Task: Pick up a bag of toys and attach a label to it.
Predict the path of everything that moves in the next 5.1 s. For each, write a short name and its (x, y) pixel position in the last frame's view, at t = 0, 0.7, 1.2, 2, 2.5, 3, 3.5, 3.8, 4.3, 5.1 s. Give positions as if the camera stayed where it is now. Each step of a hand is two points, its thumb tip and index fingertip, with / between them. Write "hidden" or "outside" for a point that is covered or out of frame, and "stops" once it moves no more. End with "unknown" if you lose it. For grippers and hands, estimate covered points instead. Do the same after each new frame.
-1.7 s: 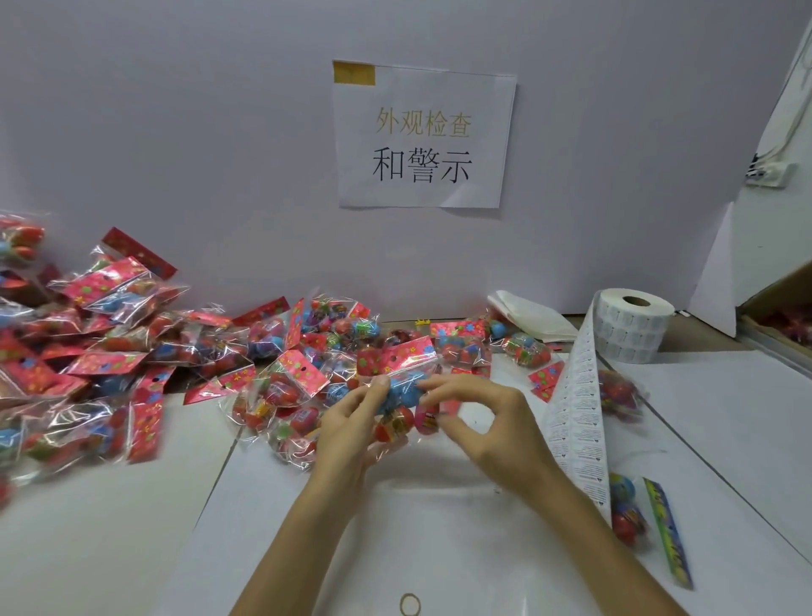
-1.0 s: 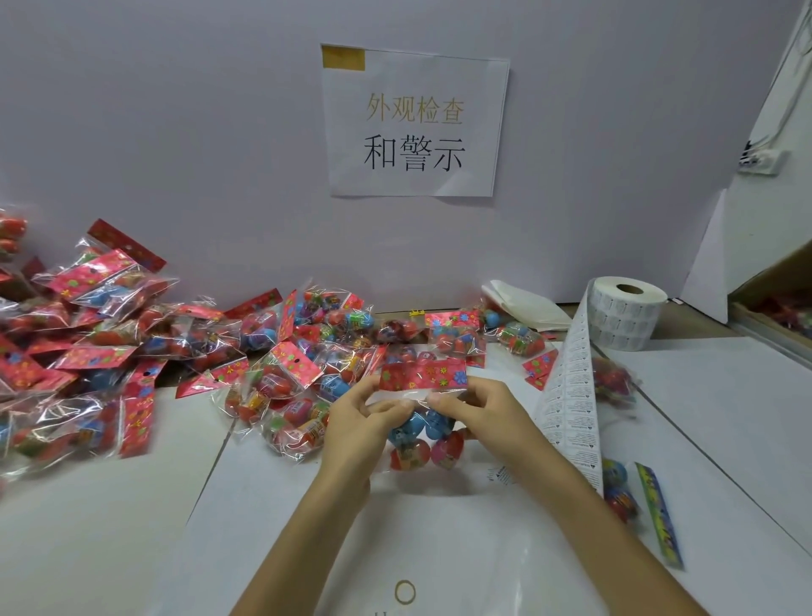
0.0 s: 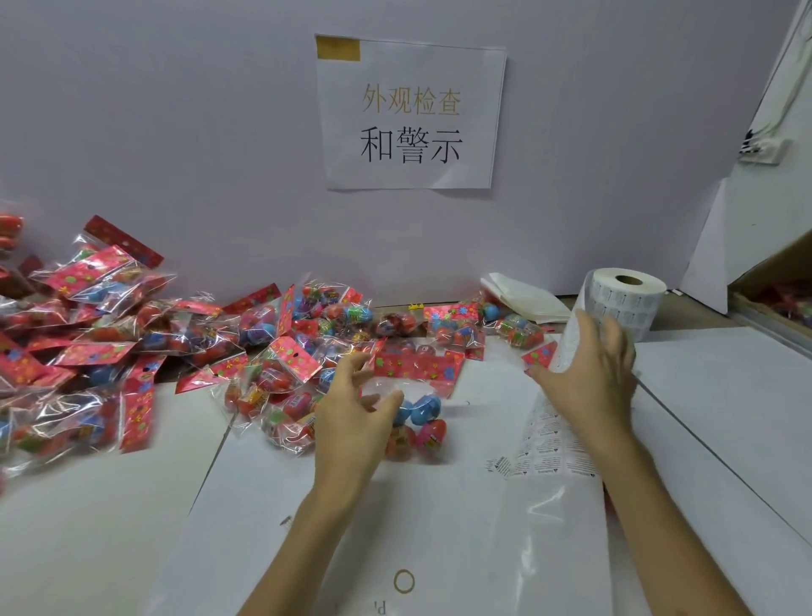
bag of blue and red toy eggs: (416, 406) (417, 411) (417, 411) (417, 411) (417, 411) (417, 411) (417, 411) (417, 411) (417, 411) (402, 395)
white label backing strip: (558, 425) (474, 411) (469, 413) (453, 426) (456, 430) (452, 434) (463, 429) (483, 405) (482, 448) (482, 448)
small white label sticker: hidden (465, 394) (465, 394) hidden hidden (447, 417) (414, 376) (423, 363) (436, 372) hidden
left hand: (401, 387)/(374, 350) (469, 421)/(452, 389) (465, 425)/(453, 395) (447, 407)/(449, 395) (455, 411)/(458, 405) (442, 405)/(455, 405) (403, 373)/(410, 375) (416, 378)/(410, 357) (407, 391)/(424, 355) (390, 389)/(371, 361)
right hand: (531, 369)/(574, 317) (465, 411)/(450, 402) (458, 421)/(446, 415) (449, 409)/(433, 417) (457, 427)/(444, 435) (455, 432)/(439, 433) (466, 421)/(480, 438) (484, 352)/(482, 369) (441, 372)/(444, 375) (434, 400)/(439, 344)

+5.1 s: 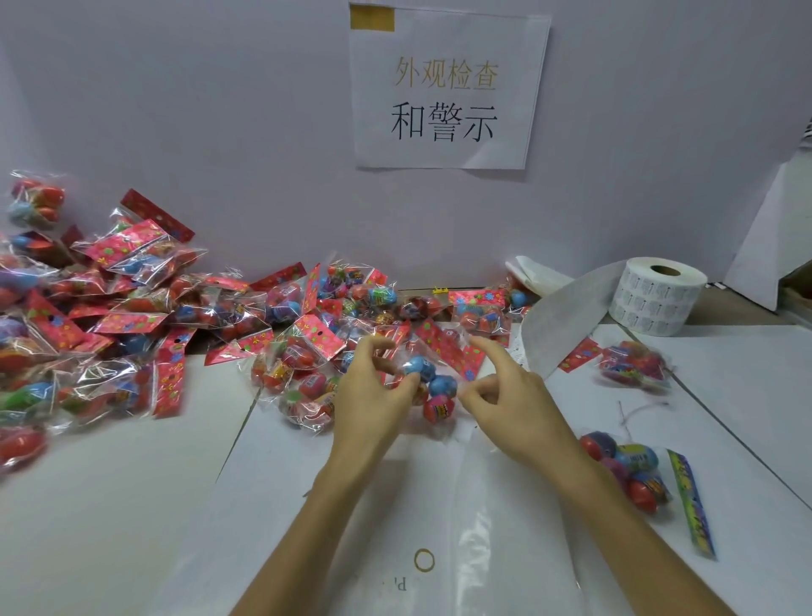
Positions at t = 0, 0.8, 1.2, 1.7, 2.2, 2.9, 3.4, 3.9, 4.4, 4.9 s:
bag of blue and red toy eggs: (433, 373) (436, 316) (455, 325) (392, 324) (381, 318) (382, 323) (412, 322) (424, 327) (425, 340) (423, 339)
small white label sticker: hidden (505, 286) (515, 271) (453, 312) (434, 330) (437, 330) (462, 350) (465, 358) (463, 359) (454, 354)
left hand: (415, 370)/(396, 342) (434, 357)/(430, 332) (470, 351)/(454, 331) (413, 345)/(416, 329) (414, 343)/(410, 323) (419, 350)/(403, 326) (440, 358)/(439, 334) (446, 360)/(445, 337) (469, 373)/(437, 334) (462, 367)/(438, 337)
right hand: (459, 384)/(465, 328) (469, 346)/(510, 290) (456, 359)/(514, 277) (474, 360)/(458, 320) (458, 371)/(442, 335) (455, 372)/(445, 324) (448, 348)/(461, 326) (474, 339)/(460, 344) (477, 339)/(459, 349) (463, 349)/(457, 347)

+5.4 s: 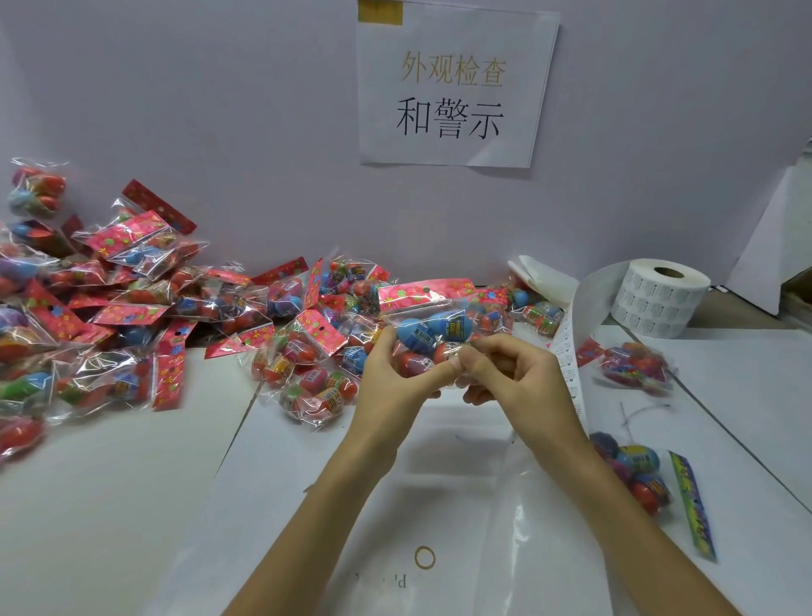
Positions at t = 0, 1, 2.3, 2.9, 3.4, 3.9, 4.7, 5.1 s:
bag of blue and red toy eggs: (431, 330) (424, 329) (449, 351) (461, 372) (462, 378) (482, 340) (495, 396) (454, 342)
small white label sticker: (458, 362) (459, 358) (472, 398) (477, 420) (476, 424) (472, 382) hidden hidden
left hand: (464, 352)/(434, 324) (442, 344)/(425, 323) (461, 373)/(447, 349) (458, 355)/(456, 376) (452, 346)/(465, 363) (418, 336)/(468, 378) (463, 362)/(474, 371) (434, 348)/(418, 329)
right hand: (470, 344)/(458, 350) (460, 357)/(457, 338) (465, 344)/(462, 347) (471, 357)/(472, 356) (478, 350)/(474, 353) (507, 332)/(494, 326) (526, 366)/(510, 373) (551, 313)/(531, 317)

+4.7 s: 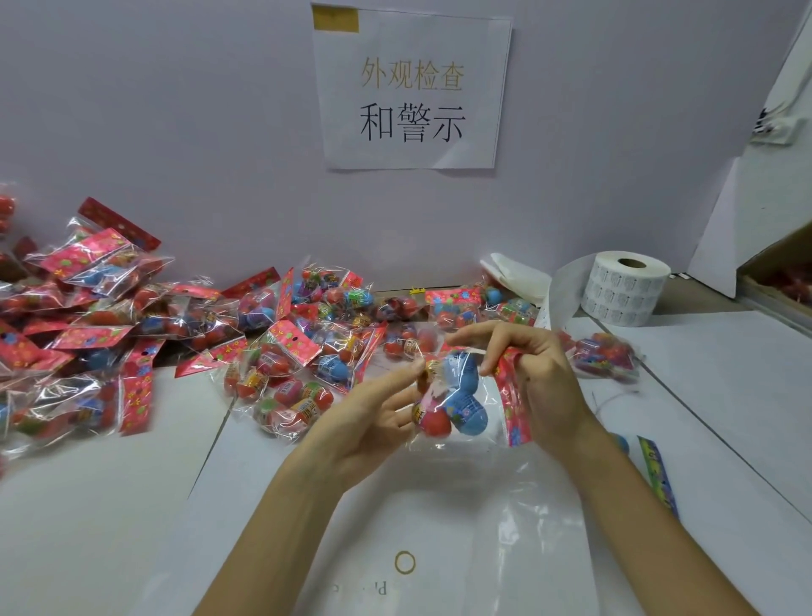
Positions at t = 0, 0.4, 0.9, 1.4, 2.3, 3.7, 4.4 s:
bag of blue and red toy eggs: (467, 396) (424, 345) (476, 343) (810, 230) hidden hidden hidden
bag of mostly red toy eggs: (414, 343) (414, 343) (414, 343) (414, 343) (416, 342) (421, 389) (433, 373)
left hand: (435, 364)/(447, 372) (405, 352)/(388, 334) (421, 381)/(425, 347) (390, 358)/(399, 333) (367, 391)/(365, 365) (415, 373)/(414, 371) (419, 365)/(409, 349)
right hand: (495, 364)/(478, 373) (518, 310)/(498, 315) (497, 338)/(490, 327) (755, 283)/(735, 278) (410, 368)/(418, 326) (420, 360)/(425, 364) (448, 349)/(448, 368)

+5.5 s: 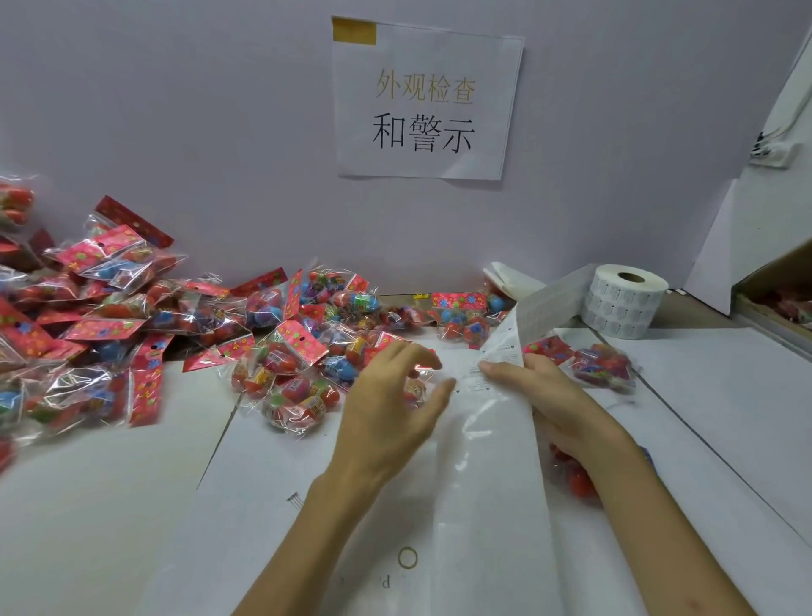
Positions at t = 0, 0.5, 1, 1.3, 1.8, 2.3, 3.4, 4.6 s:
bag of mostly red toy eggs: (409, 371) (409, 371) (409, 371) (409, 371) (409, 371) (409, 371) (409, 371) (397, 391)
white label backing strip: (492, 381) (479, 392) (479, 412) (483, 415) (481, 420) (479, 421) (493, 423) (493, 423)
small white label sticker: hidden (468, 384) (475, 406) (473, 410) (474, 414) (444, 392) (434, 362) hidden
left hand: (451, 379)/(441, 366) (460, 397)/(461, 372) (475, 404)/(469, 396) (469, 408)/(470, 405) (469, 414)/(473, 413) (445, 375)/(453, 387) (436, 370)/(423, 345) (374, 377)/(369, 345)
right hand: (478, 366)/(469, 363) (482, 396)/(465, 389) (484, 426)/(464, 421) (482, 432)/(463, 431) (483, 441)/(463, 438) (489, 443)/(481, 433) (505, 331)/(491, 324) (415, 405)/(440, 340)

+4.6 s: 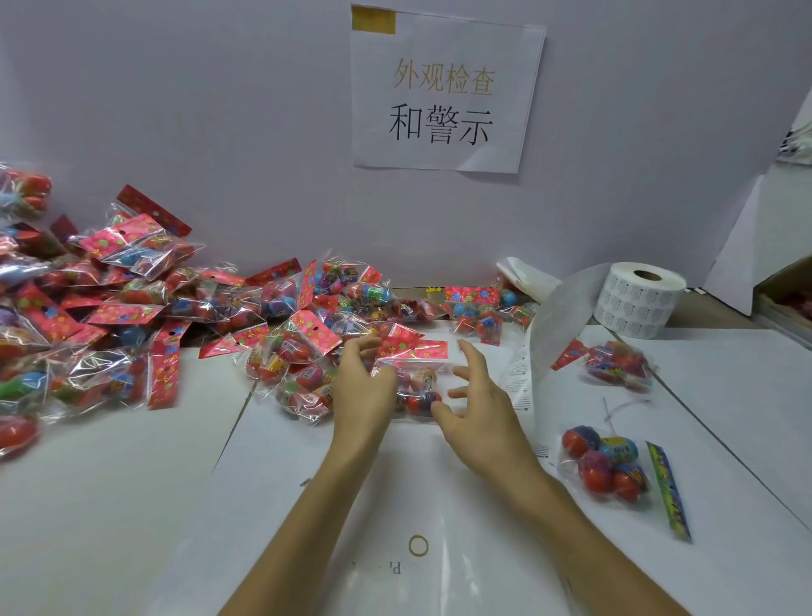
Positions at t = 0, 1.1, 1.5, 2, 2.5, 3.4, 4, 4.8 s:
bag of mostly red toy eggs: (411, 381) (398, 338) (393, 334) (389, 341) (396, 344) (424, 335) (425, 337) (430, 329)
small white label sticker: hidden (466, 321) (437, 346) (433, 344) (440, 342) (456, 366) (453, 362) (451, 354)
left hand: (387, 367)/(383, 336) (422, 346)/(416, 340) (410, 339)/(411, 338) (412, 343)/(413, 340) (420, 349)/(421, 343) (439, 350)/(439, 341) (431, 344)/(434, 340) (458, 362)/(427, 328)
right hand: (427, 397)/(453, 333) (486, 339)/(475, 324) (467, 351)/(446, 342) (455, 363)/(443, 335) (455, 374)/(479, 325) (460, 344)/(456, 342) (463, 342)/(455, 342) (455, 352)/(455, 338)

